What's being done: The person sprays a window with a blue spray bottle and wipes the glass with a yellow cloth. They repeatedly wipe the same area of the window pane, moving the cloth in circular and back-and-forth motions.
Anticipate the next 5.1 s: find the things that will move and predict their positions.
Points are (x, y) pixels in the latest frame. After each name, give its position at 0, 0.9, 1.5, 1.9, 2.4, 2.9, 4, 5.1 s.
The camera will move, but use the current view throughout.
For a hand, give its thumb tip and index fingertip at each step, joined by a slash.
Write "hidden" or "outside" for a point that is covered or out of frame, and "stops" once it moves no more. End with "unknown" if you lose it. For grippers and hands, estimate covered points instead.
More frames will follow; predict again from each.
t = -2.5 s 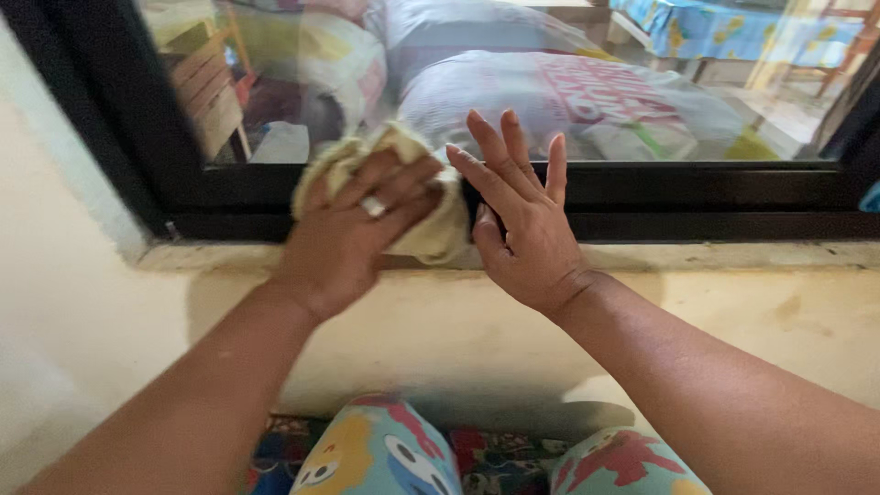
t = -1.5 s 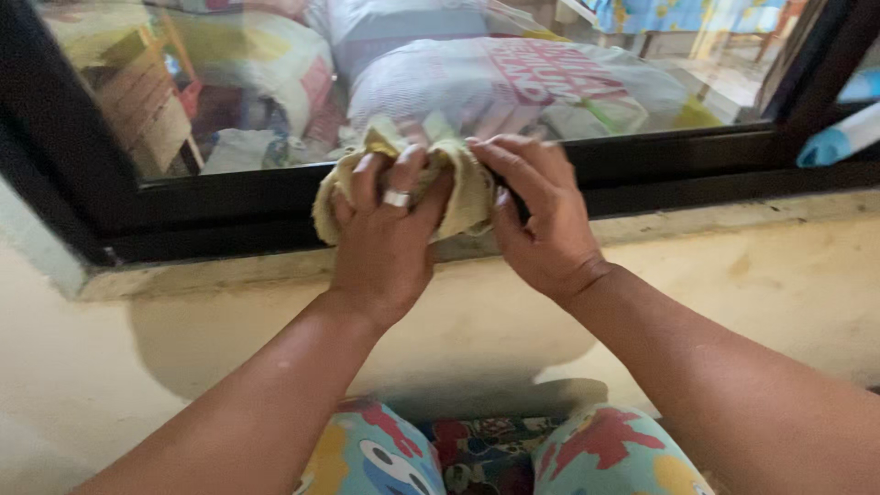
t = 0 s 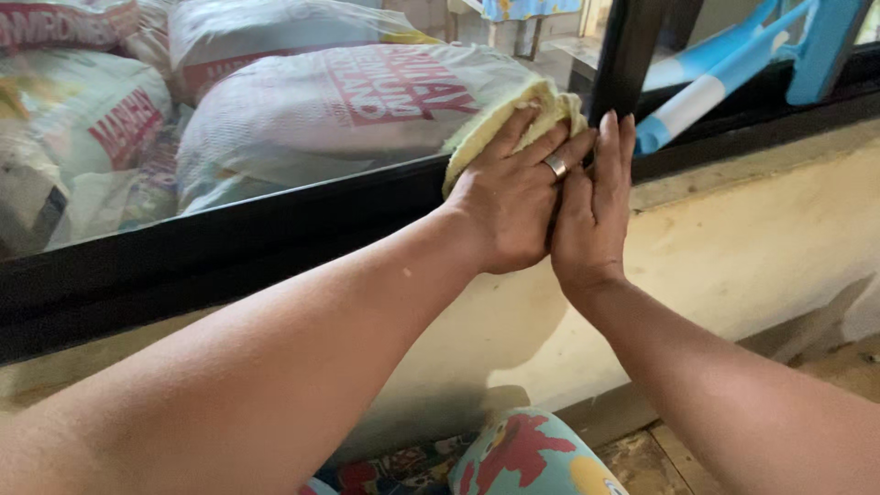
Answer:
yellow cloth: (512, 140) (286, 188) outside outside outside outside outside outside
left hand: (549, 226)/(574, 168) (338, 258)/(365, 198) outside outside outside outside outside outside
right hand: (583, 169)/(607, 112) (364, 205)/(341, 124) (122, 250)/(40, 145) (106, 267)/(6, 162) (86, 237)/outside (74, 192)/(7, 85) (94, 223)/(22, 121) (111, 243)/(13, 134)

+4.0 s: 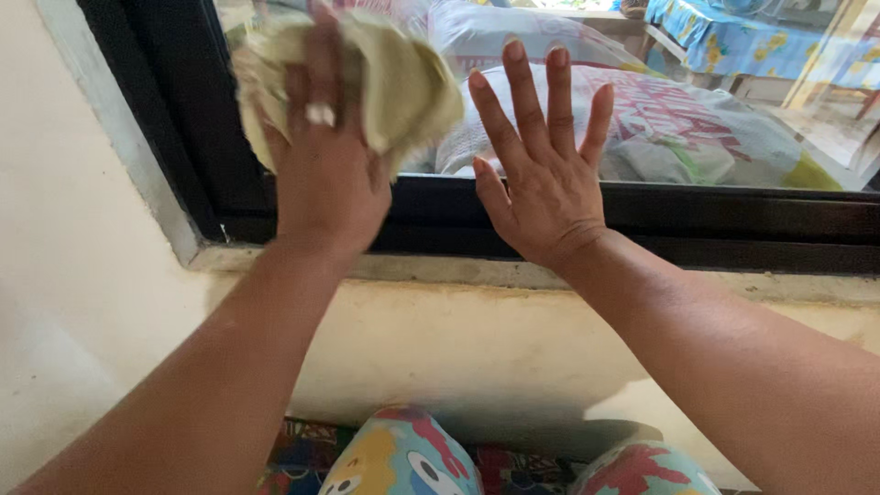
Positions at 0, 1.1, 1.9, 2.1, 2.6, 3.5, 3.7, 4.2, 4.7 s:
yellow cloth: (346, 94) (338, 133) (316, 160) (335, 168) (368, 189) (459, 187) (551, 191) (753, 189) (807, 177)
left hand: (383, 153)/(354, 58) (392, 175)/(357, 89) (372, 189)/(340, 113) (380, 209)/(340, 133) (392, 227)/(363, 160) (473, 226)/(475, 170) (559, 230)/(576, 177) (762, 214)/(820, 178) (859, 260)/outside
right hand: (479, 162)/(479, 79) (475, 181)/(474, 86) (482, 183)/(481, 93) (482, 185)/(479, 97) (547, 198)/(559, 114) (707, 209)/(825, 126) (755, 197)/(875, 135) outside outside

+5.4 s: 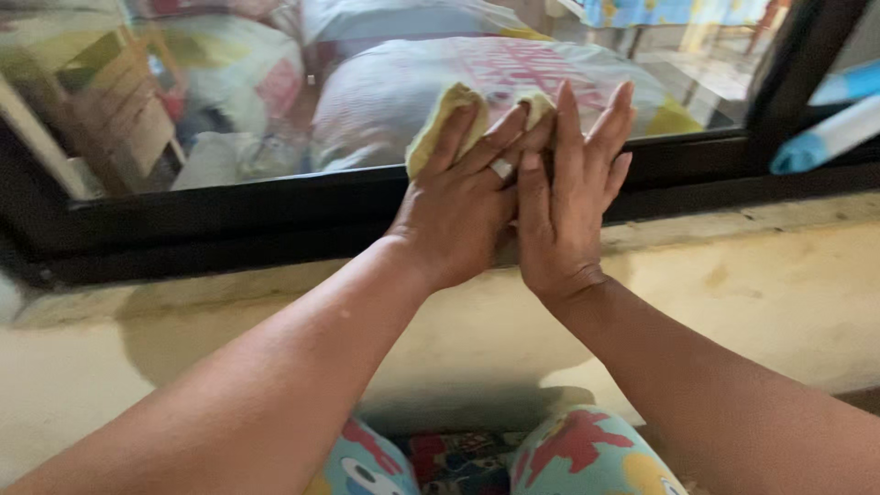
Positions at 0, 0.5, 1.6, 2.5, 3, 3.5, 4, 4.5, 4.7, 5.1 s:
yellow cloth: (474, 138) (244, 176) (113, 121) (109, 105) (211, 131) (233, 118) (229, 80) (214, 89) (256, 120) (250, 109)
left hand: (525, 220)/(549, 169) (275, 237)/(288, 175) (194, 169)/(97, 101) (215, 134)/(79, 55) (266, 169)/(194, 75) (284, 153)/(262, 69) (287, 127)/(252, 33) (285, 134)/(234, 42) (311, 154)/(288, 62) (304, 140)/(272, 47)
right hand: (534, 156)/(567, 87) (328, 217)/(296, 129) (315, 223)/(275, 143) (334, 223)/(307, 134) (394, 194)/(393, 111) (393, 197)/(388, 115) (395, 197)/(388, 117) (393, 201)/(382, 122) stops

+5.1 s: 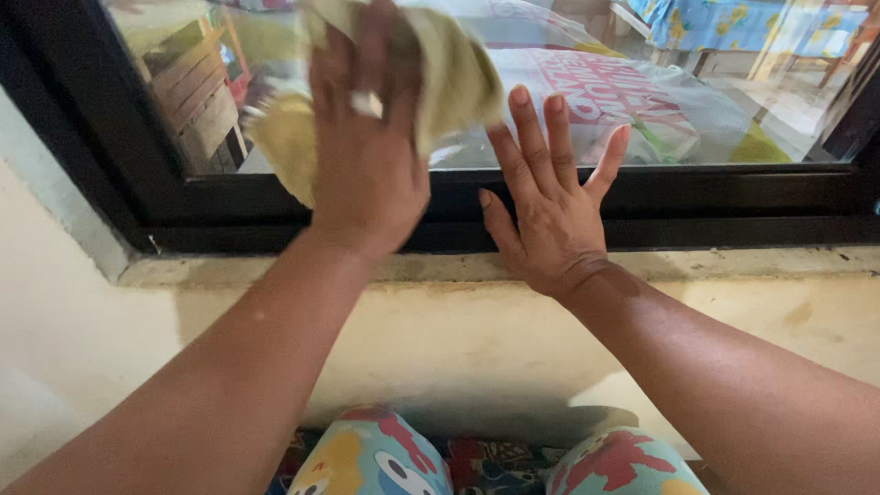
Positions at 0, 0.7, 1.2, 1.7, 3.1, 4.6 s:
yellow cloth: (378, 96) (310, 78) (300, 78) (290, 87) (349, 64) (565, 54)
left hand: (418, 131)/(411, 39) (366, 104)/(334, 26) (348, 97)/(310, 4) (342, 87)/outside (392, 79)/outside (452, 119)/(423, 21)
right hand: (489, 196)/(496, 117) (490, 194)/(496, 113) (492, 193)/(497, 113) (491, 195)/(495, 115) (494, 197)/(499, 114) (512, 120)/(536, 34)

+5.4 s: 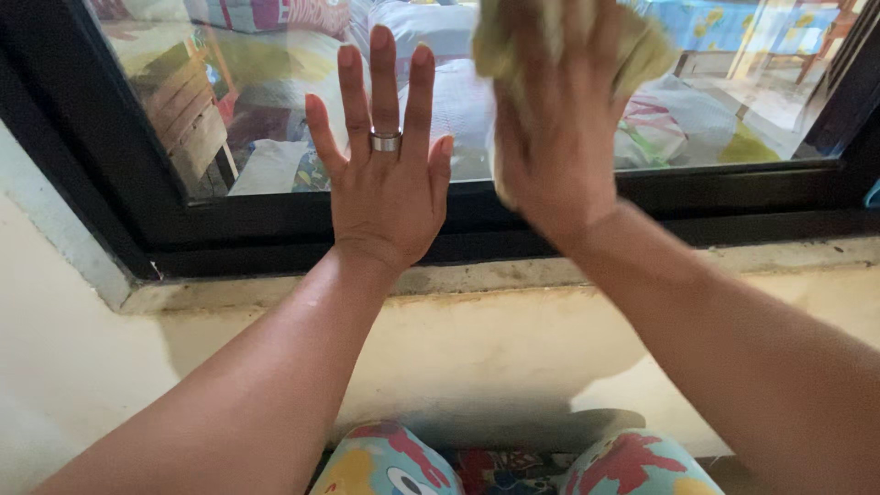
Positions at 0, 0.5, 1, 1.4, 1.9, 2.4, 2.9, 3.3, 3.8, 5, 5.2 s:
yellow cloth: (567, 62) (570, 68) (581, 81) (631, 62) (689, 89) (738, 120) (777, 145) (792, 150) (685, 116) (482, 74) (478, 73)
left hand: (440, 146)/(419, 59) (439, 146)/(418, 59) (440, 149)/(421, 63) (442, 154)/(425, 71) (458, 188)/(440, 102) (486, 214)/(485, 129) (488, 220)/(485, 135) (484, 216)/(471, 128) (470, 215)/(453, 128) (343, 175)/(337, 90) (331, 181)/(316, 98)
right hand: (512, 105)/(525, 17) (532, 123)/(508, 47) (551, 131)/(515, 76) (600, 117)/(577, 31) (653, 123)/(676, 40) (699, 145)/(758, 66) (744, 151)/(839, 100) (761, 138)/(873, 107) (645, 134)/(706, 58) (471, 130)/(413, 76) (465, 134)/(399, 74)

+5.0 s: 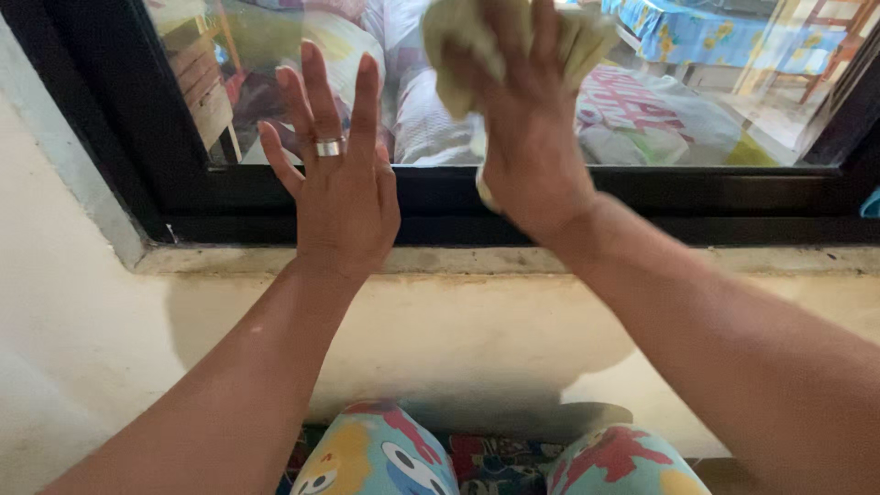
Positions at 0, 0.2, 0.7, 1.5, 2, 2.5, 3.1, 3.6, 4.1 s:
yellow cloth: (514, 58) (510, 57) (418, 70) (562, 32) (588, 74) (626, 56) (657, 118) (701, 108) (684, 33)
left hand: (369, 151)/(372, 65) (357, 155)/(351, 71) (323, 148)/(291, 58) (366, 73)/outside (404, 115)/(333, 37) (460, 111)/(418, 16) (488, 114)/(454, 19) (488, 119)/(457, 23) (486, 121)/(455, 20)
right hand: (497, 113)/(447, 55) (491, 117)/(434, 53) (421, 122)/(340, 74) (522, 83)/(503, 4) (550, 130)/(519, 73) (594, 109)/(564, 39) (611, 160)/(630, 76) (677, 105)/(773, 16) (640, 75)/outside

